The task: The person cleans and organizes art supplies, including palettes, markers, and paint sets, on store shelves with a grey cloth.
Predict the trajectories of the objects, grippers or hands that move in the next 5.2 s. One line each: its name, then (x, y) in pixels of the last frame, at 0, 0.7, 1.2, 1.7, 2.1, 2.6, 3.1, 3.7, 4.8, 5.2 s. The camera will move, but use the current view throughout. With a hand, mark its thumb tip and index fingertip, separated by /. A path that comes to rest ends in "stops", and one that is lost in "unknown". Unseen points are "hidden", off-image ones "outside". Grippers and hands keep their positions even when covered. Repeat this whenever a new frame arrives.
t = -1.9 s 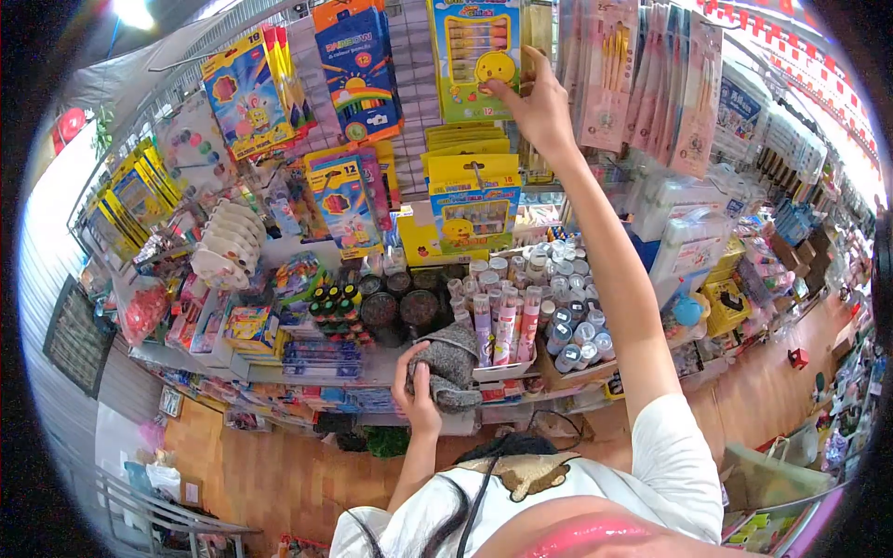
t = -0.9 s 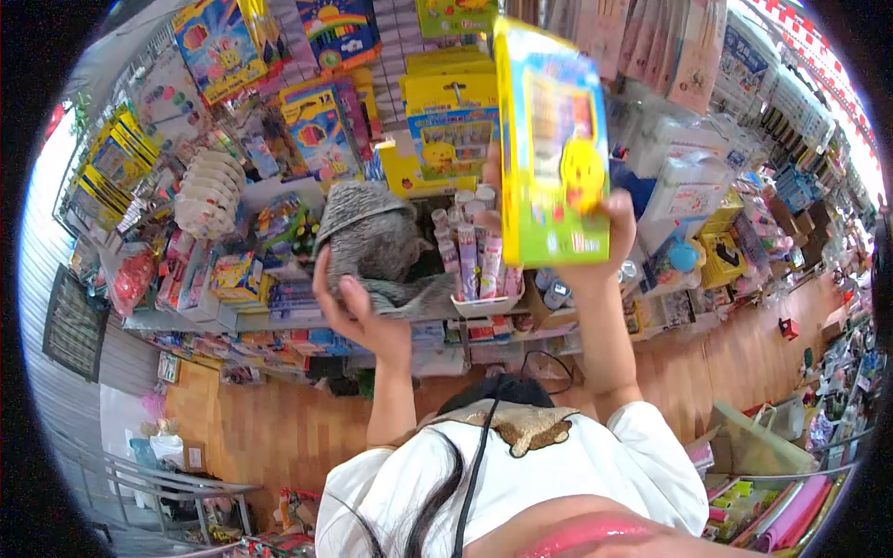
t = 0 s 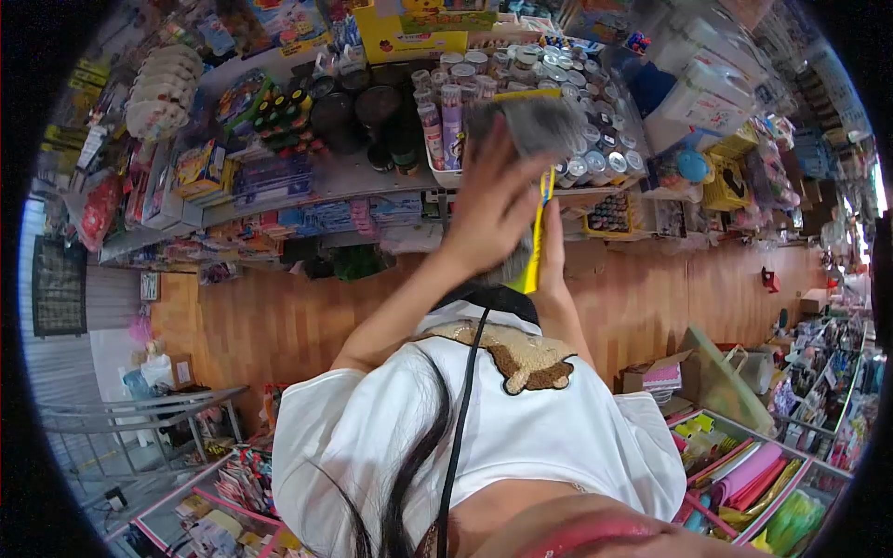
grey cleaning cloth: (527, 139) (563, 146) (573, 140) (595, 179) (597, 180) (546, 97) (529, 76) (502, 90) (463, 86) (563, 166)
oil pastel box with yellow chick: (533, 188) (551, 184) (573, 168) (594, 154) (616, 155) (569, 167) (551, 165) (534, 163) (518, 170) (576, 141)
left hand: (539, 204)/(550, 161) (552, 226)/(571, 169) (573, 226)/(590, 155) (569, 261)/(597, 215) (558, 240)/(580, 200) (563, 143)/(550, 55) (544, 131)/(512, 64) (524, 98)/(501, 74) (482, 81)/(465, 68) (569, 256)/(591, 211)
right hand: (557, 200)/(512, 178) (564, 210)/(532, 181) (586, 224)/(559, 188) (603, 206)/(581, 175) (592, 183)/(582, 169) (549, 199)/(595, 157) (537, 195)/(586, 154) (516, 200)/(576, 148) (593, 201)/(491, 185) (617, 204)/(562, 163)

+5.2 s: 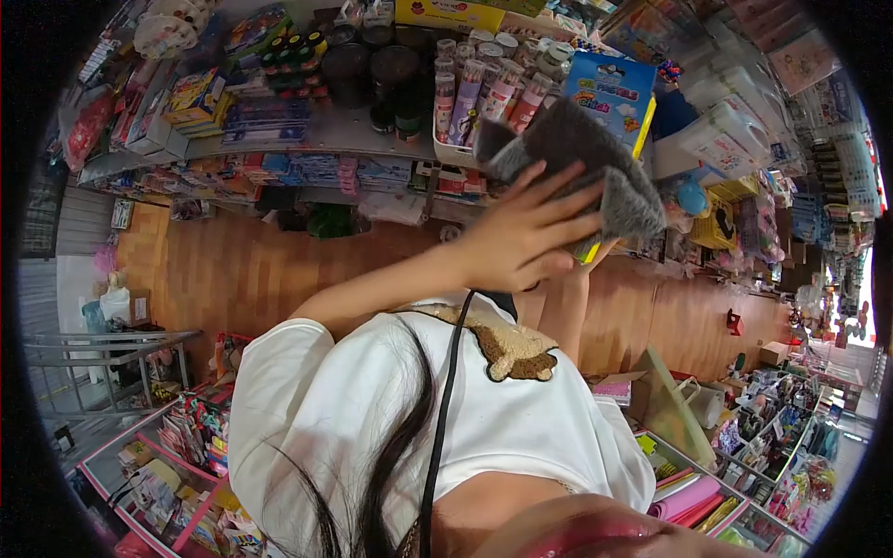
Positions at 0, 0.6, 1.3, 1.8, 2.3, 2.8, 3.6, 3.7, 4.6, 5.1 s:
grey cleaning cloth: (586, 167) (598, 161) (578, 173) (579, 101) (560, 123) (519, 143) (430, 107) (413, 92) (467, 137) (325, 125)
oil pastel box with yellow chick: (597, 146) (599, 146) (587, 144) (547, 184) (583, 160) (553, 163) (475, 159) (462, 159) (471, 118) (362, 165)
left hand: (571, 259)/(603, 219) (580, 256)/(614, 207) (583, 244)/(591, 170) (590, 123)/(562, 59) (579, 132)/(559, 90) (545, 140)/(534, 118) (450, 128)/(428, 90) (437, 115)/(404, 64) (473, 196)/(481, 151) (318, 126)/(314, 117)
right hand: (623, 217)/(577, 164) (621, 227)/(590, 175) (606, 195)/(574, 157) (544, 179)/(575, 152) (552, 191)/(578, 168) (539, 199)/(562, 175) (467, 196)/(476, 166) (457, 198)/(471, 162) (501, 163)/(470, 135) (365, 135)/(369, 143)

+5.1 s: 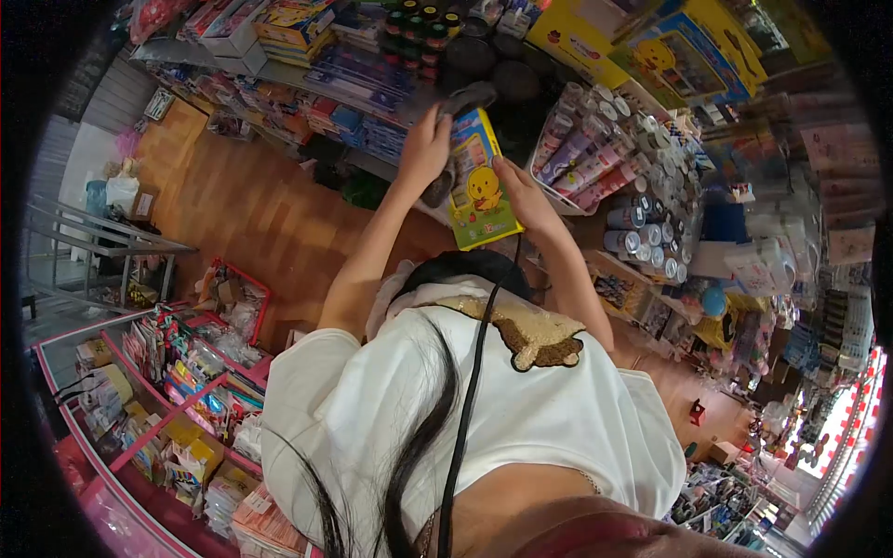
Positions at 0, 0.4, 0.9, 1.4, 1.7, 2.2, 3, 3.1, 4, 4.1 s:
grey cleaning cloth: (449, 119) (381, 176) (412, 154) (460, 139) (479, 141) (546, 54) (585, 46) (573, 38) (715, 272) (732, 249)
oil pastel box with yellow chick: (479, 179) (519, 79) (517, 69) (524, 76) stops
oil pastel box with yellow chick: hidden hidden hidden hidden hidden hidden hidden hidden (702, 204) (679, 206)
left hand: (445, 117)/(438, 104) (362, 165)/(357, 166) (396, 140)/(384, 142) (441, 130)/(418, 128) (458, 134)/(437, 127) (516, 52)/(478, 26) (549, 33)/(511, 9) (533, 23)/(490, 7) (682, 308)/(715, 283) (707, 275)/(739, 247)
right hand: (501, 156)/(488, 159) (533, 57)/(526, 65) (512, 76)/(519, 63) unknown

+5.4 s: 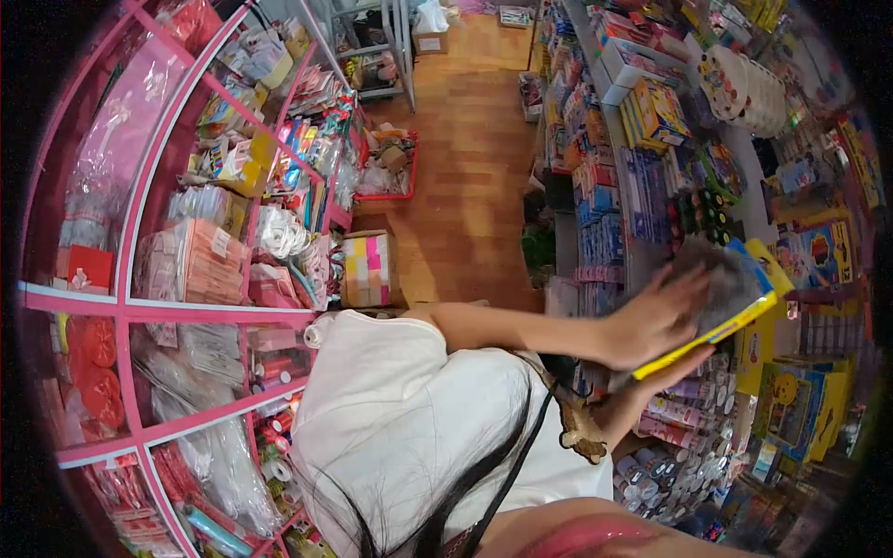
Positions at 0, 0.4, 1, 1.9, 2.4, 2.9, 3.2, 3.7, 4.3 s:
grey cleaning cloth: (709, 286) (682, 237) (648, 176) (630, 146) (658, 167) (682, 179) (678, 180) (686, 173) (694, 261)
oil pastel box with yellow chick: (709, 318) (642, 296) (658, 246) (639, 228) (663, 245) (693, 255) (657, 264) (616, 268) (670, 255)
left hand: (694, 335)/(716, 293) (707, 229)/(710, 206) (649, 219)/(641, 160) (628, 171)/(616, 125) (655, 198)/(646, 149) (683, 230)/(671, 161) (687, 211)/(665, 134) (680, 183)/(677, 141) (669, 326)/(719, 274)
right hand: (697, 351)/(683, 312) (670, 321)/(657, 293) (666, 264)/(683, 254) (643, 253)/(665, 246) (663, 275)/(685, 267) (692, 285)/(711, 277) (663, 280)/(673, 264) (588, 278)/(675, 233) (660, 296)/(668, 276)

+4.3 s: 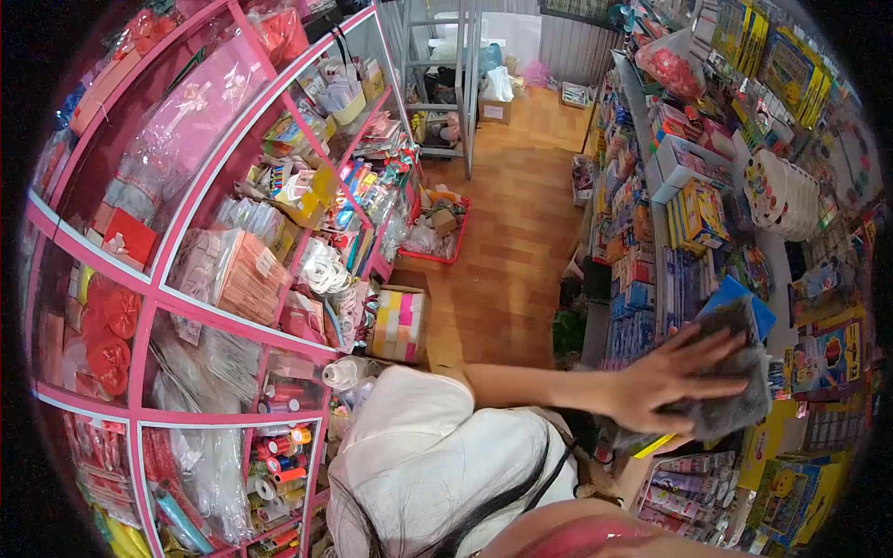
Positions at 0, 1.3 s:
grey cleaning cloth: (719, 374) (723, 410)
oil pastel box with yellow chick: (698, 363) (695, 415)
right hand: (683, 399)/(692, 380) (693, 443)/(692, 415)

